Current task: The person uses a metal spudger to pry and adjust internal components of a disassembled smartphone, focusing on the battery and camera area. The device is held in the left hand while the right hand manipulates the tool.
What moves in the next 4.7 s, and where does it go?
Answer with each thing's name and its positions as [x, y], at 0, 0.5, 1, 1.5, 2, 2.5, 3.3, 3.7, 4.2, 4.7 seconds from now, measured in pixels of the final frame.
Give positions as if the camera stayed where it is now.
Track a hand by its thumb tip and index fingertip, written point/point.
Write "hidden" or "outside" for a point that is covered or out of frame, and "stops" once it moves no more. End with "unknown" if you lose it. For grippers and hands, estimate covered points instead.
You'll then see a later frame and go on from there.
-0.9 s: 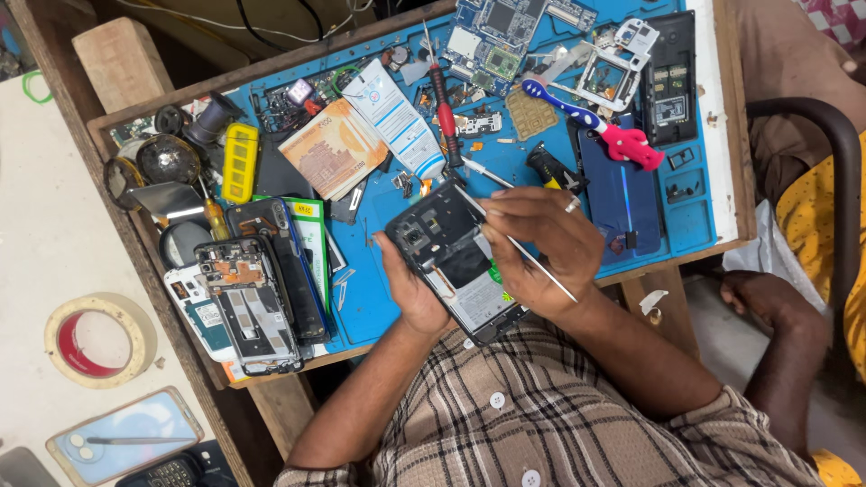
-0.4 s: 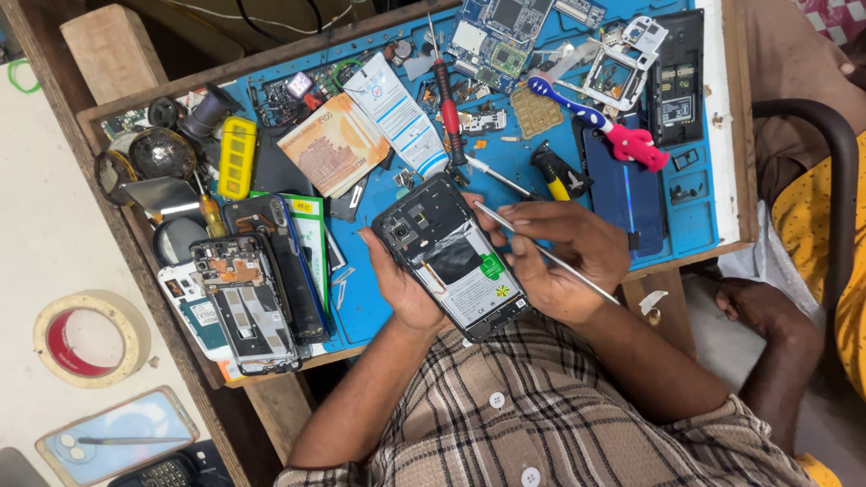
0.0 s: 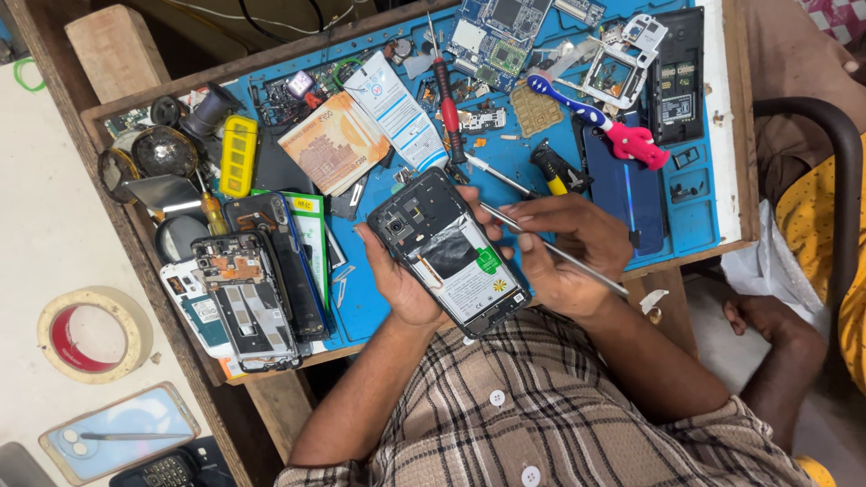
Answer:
black opened smartphone with exposed battery: [449, 252] [451, 252] [445, 245] [443, 245] [454, 252] [455, 256] [460, 256] [463, 260] [466, 259] [469, 258]
thin metal spudger: [553, 250] [568, 238] [551, 262] [537, 264] [522, 254] [524, 237] [531, 244] stops
left hand: [349, 228]/[469, 189] [355, 217]/[481, 206] [350, 223]/[459, 182] [348, 223]/[456, 183] [362, 226]/[458, 193] [373, 228]/[450, 202] [365, 214]/[471, 194] [380, 218]/[454, 204] stops
right hand: [525, 232]/[530, 221] [536, 224]/[536, 219] [517, 248]/[525, 237] [503, 248]/[515, 241] [494, 235]/[503, 228] [488, 217]/[498, 208] [499, 222]/[512, 213] [496, 221]/[506, 219] [498, 216]/[508, 217] [505, 218]/[516, 220]

